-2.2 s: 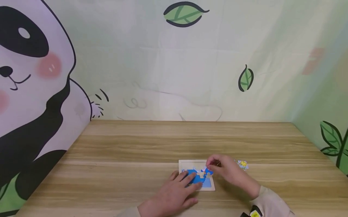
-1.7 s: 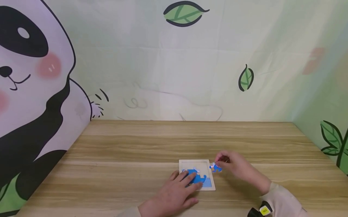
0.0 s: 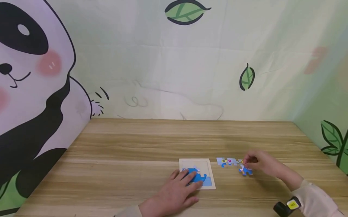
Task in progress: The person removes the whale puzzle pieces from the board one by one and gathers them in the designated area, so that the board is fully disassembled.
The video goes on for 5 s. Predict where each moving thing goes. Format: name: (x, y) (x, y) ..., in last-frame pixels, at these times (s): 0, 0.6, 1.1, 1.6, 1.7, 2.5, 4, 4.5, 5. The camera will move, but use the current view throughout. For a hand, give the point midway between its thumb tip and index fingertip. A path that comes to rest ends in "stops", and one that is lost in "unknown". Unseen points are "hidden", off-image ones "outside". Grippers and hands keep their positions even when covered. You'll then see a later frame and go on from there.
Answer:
right hand: (236, 161) (236, 164) (237, 165) (236, 160) (235, 159) (218, 155) (192, 162) stops

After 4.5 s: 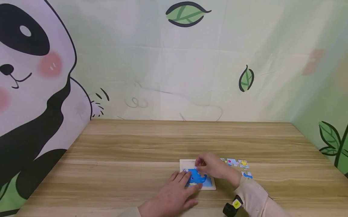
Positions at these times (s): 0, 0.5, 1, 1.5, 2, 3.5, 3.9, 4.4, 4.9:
blue cross-shaped whale body puzzle piece: (196, 173) (195, 172) (197, 171) (203, 167) (210, 165) (232, 173) stops
right hand: (192, 163) (192, 161) (194, 159) (198, 156) (206, 154) (225, 160) (226, 161) stops

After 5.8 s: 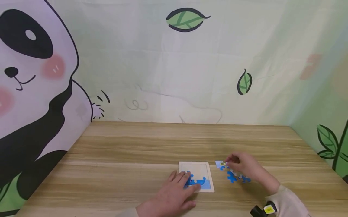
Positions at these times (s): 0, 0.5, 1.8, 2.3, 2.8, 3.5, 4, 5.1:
whale head puzzle piece: (187, 174) (187, 174) (187, 176) (187, 176) (187, 175) (189, 171) (195, 167) (213, 165)
right hand: (220, 159) (212, 156) (187, 166) (187, 167) (187, 166) (188, 164) (194, 160) (210, 157)

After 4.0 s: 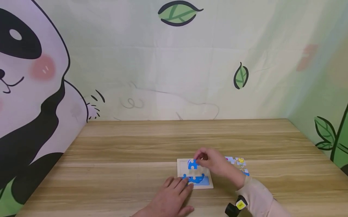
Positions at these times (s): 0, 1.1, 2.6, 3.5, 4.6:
whale head puzzle piece: (192, 165) (210, 162) (218, 170) stops
right hand: (191, 157) (207, 154) (214, 162) (211, 160) (199, 170)

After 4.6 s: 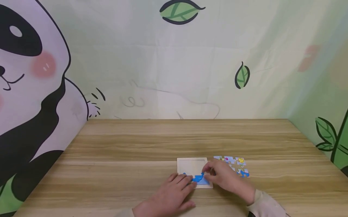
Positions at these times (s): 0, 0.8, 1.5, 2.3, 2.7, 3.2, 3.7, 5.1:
blue water corner puzzle piece: (203, 180) (204, 179) (204, 180) (216, 172) (227, 174) (240, 178) (247, 182) (249, 184)
right hand: (199, 170) (199, 169) (200, 168) (210, 161) (219, 162) (231, 165) (237, 169) (231, 165)

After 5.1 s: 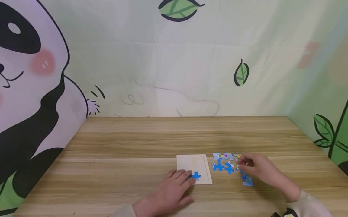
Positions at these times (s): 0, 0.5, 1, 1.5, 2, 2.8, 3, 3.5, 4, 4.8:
whale belly puzzle piece: (195, 177) (195, 177) (195, 177) (195, 177) (193, 176) (192, 176) (192, 175) (193, 174) (200, 168) (213, 167)
right hand: (230, 162) (218, 158) (205, 161) (197, 165) (194, 168) (193, 168) (193, 168) (193, 166) (198, 161) (210, 158)

